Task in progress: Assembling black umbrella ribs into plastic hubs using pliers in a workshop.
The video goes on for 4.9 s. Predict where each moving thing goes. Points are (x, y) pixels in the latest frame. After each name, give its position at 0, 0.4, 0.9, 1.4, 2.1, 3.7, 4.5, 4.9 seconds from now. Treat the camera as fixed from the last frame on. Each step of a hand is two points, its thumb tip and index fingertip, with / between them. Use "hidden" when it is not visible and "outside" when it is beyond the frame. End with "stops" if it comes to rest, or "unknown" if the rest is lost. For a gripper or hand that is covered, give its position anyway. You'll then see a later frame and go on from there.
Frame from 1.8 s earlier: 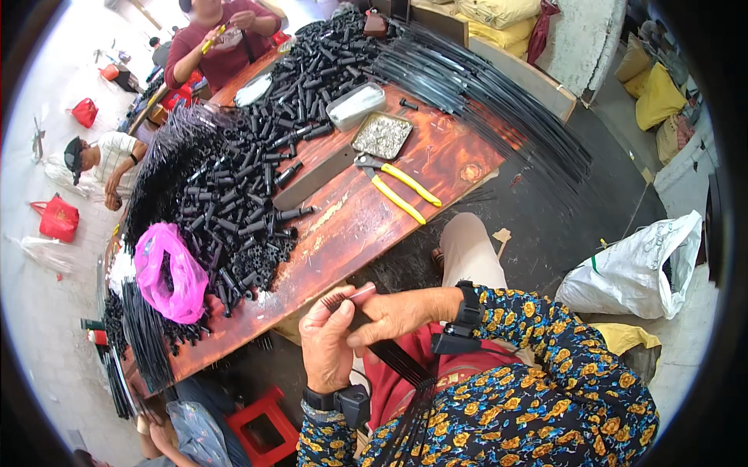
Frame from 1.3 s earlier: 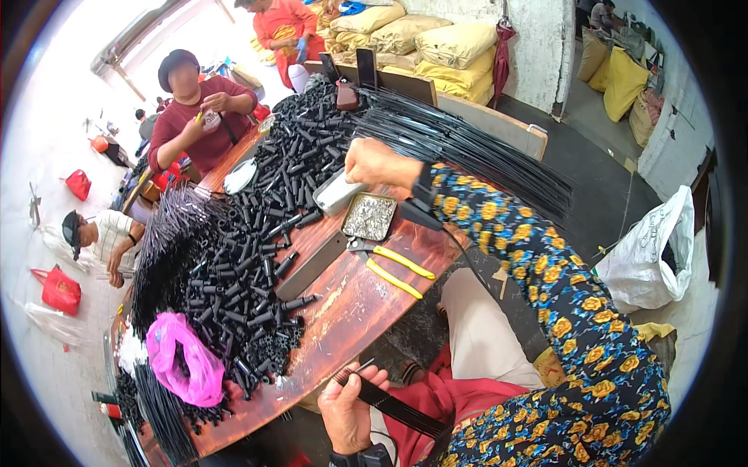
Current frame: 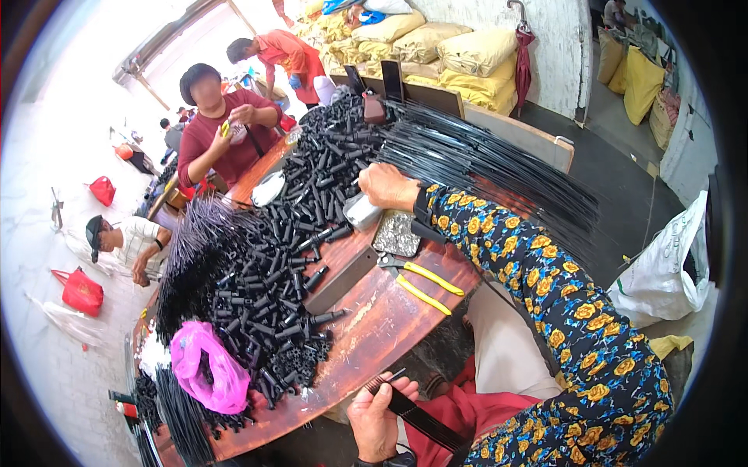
thin metal wire: (355, 181) (384, 362) (388, 385) (388, 383) (390, 382) (390, 378) (387, 378) (379, 382)
right hand: (370, 190)/(368, 186) (411, 350)/(400, 353) (419, 378)/(388, 375) (425, 371)/(408, 373) (418, 378)/(393, 375) (411, 372)/(405, 368) (393, 384)/(364, 361) (402, 398)/(405, 379)

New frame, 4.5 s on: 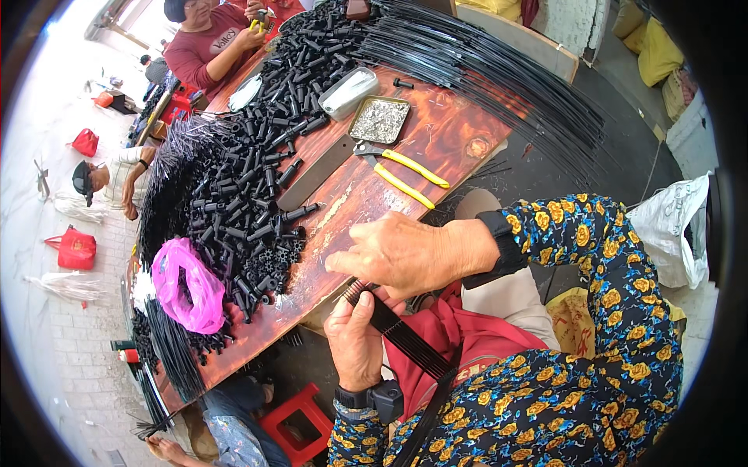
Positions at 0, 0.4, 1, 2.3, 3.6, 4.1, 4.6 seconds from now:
bundle of black umbrella ribs: (411, 341) (406, 347) (413, 347) (408, 349) (411, 355) (413, 356) (408, 351)
thin metal wire: (362, 284) (351, 288) (357, 294) (363, 299) (360, 307) stops
left hand: (365, 295)/(369, 279) (353, 299)/(356, 284) (354, 318)/(356, 304) (240, 297)/(244, 282) (265, 310)/(254, 306) (266, 319)/(266, 313) (273, 314)/(270, 313)
right hand: (369, 291)/(335, 262) (378, 307)/(381, 285) (368, 331)/(383, 328) (368, 332)/(379, 337) (365, 340)/(385, 348) (367, 339)/(384, 347) (364, 341)/(378, 343)

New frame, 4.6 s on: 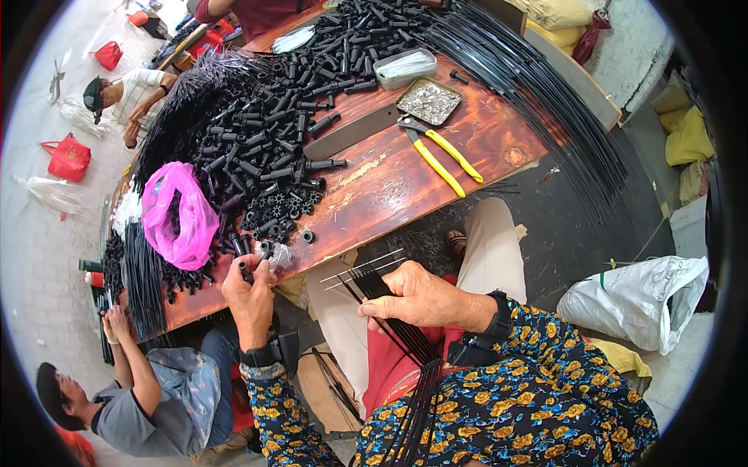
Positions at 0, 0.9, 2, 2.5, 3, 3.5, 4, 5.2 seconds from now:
thin metal wire: (365, 273) (367, 272) (366, 270) (363, 271) (364, 270) (365, 271) (367, 267) (350, 264)
long black plastic runner hub: (247, 273) (299, 286) (299, 282) (296, 282) (296, 281) (301, 288) (301, 282) (299, 296)
short black plastic top hub: hidden (336, 286) (328, 267) (326, 266) (324, 265) (329, 268) (332, 264) (316, 263)
left hand: (264, 264)/(261, 263) (327, 274)/(325, 259) (321, 274)/(311, 246) (315, 274)/(308, 249) (317, 276)/(306, 246) (322, 282)/(312, 251) (326, 276)/(321, 247) (321, 271)/(316, 265)
right hand: (364, 312)/(375, 319) (362, 310)/(374, 322) (360, 312)/(367, 314) (361, 308)/(377, 321) (362, 309)/(374, 323) (361, 308)/(371, 321) (362, 306)/(371, 319) (350, 291)/(378, 292)

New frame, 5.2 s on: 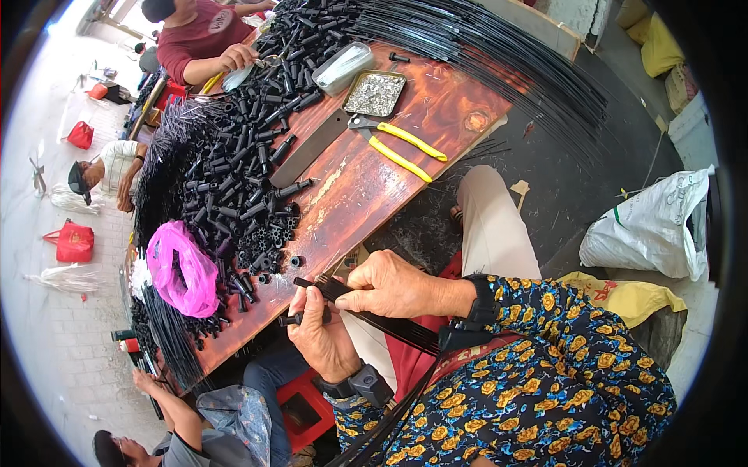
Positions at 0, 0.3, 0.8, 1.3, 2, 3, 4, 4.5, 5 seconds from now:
long black plastic runner hub: (298, 319) (299, 321) (301, 321) (299, 325) (308, 321) (319, 312) (285, 262) (299, 265) (307, 267)
short black plastic top hub: (306, 285) (309, 285) (310, 289) (308, 293) (313, 287) (325, 277) (324, 283) (334, 282) (335, 284)
left hand: (312, 291)/(307, 287) (310, 296)/(305, 284) (306, 302)/(311, 281) (301, 306)/(306, 286) (310, 304)/(297, 277) (334, 300)/(317, 268) (282, 261)/(286, 238) (297, 266)/(296, 242) (307, 273)/(301, 242)
right hand: (343, 304)/(373, 297) (345, 303)/(369, 299) (343, 305)/(355, 304) (343, 311)/(362, 313) (343, 305)/(358, 304) (344, 291)/(329, 289) (346, 297)/(331, 293) (348, 291)/(338, 286) (346, 290)/(336, 286)

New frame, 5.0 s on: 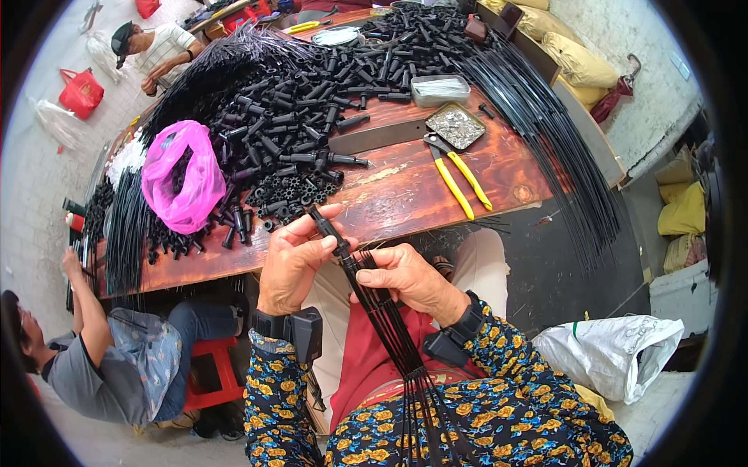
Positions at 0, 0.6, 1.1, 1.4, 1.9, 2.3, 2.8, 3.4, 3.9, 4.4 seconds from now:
long black plastic runner hub: (331, 235) (336, 241) (339, 241) (341, 244) (341, 244) (338, 244) (338, 243) (337, 241) (323, 251) (315, 251)
left hand: (332, 239)/(335, 210) (333, 251)/(336, 211) (346, 275)/(331, 204) (342, 272)/(339, 212) (351, 268)/(340, 212) (346, 271)/(335, 213) (335, 277)/(321, 217) (336, 273)/(322, 217) (328, 282)/(303, 230) (320, 274)/(311, 227)
right hand: (359, 273)/(346, 267) (358, 272)/(350, 274) (360, 272)/(349, 271) (362, 272)/(348, 267) (361, 269)/(348, 267) (359, 271)/(345, 265) (360, 270)/(345, 265) (360, 269)/(347, 269) (350, 279)/(337, 272) (348, 283)/(331, 265)

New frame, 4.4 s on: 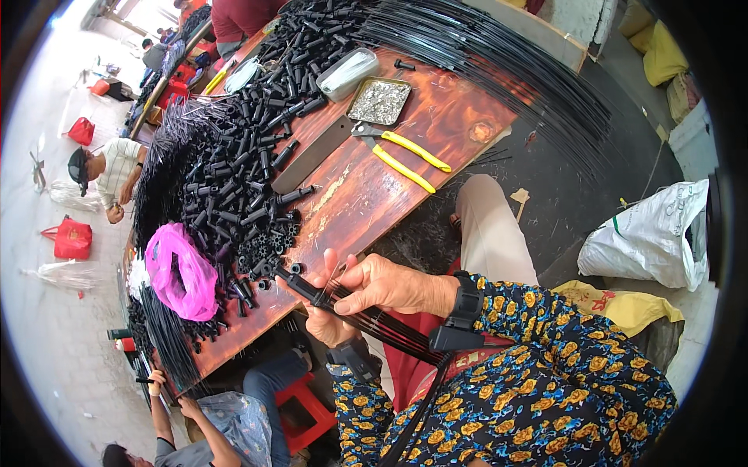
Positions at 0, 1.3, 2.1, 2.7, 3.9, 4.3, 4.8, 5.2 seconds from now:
bundle of black umbrella ribs: (400, 334) (367, 324) (384, 313) (376, 323) (360, 329) (364, 322) (365, 324) (372, 323)
long black plastic runner hub: (306, 290) (277, 275) (292, 268) (280, 273) (264, 296) (272, 287) stops
left hand: (319, 309)/(294, 270) (287, 282)/(290, 282) (292, 279)/(299, 269) (285, 284)/(291, 272) (262, 308)/(278, 279) (258, 306)/(284, 274) (266, 309)/(288, 278) (262, 308)/(282, 277)
right hand: (340, 310)/(321, 299) (303, 296)/(290, 282) (322, 290)/(336, 286) (309, 302)/(331, 301) (300, 318)/(307, 306) (305, 320)/(323, 302) (313, 320)/(332, 306) (320, 303)/(312, 276)

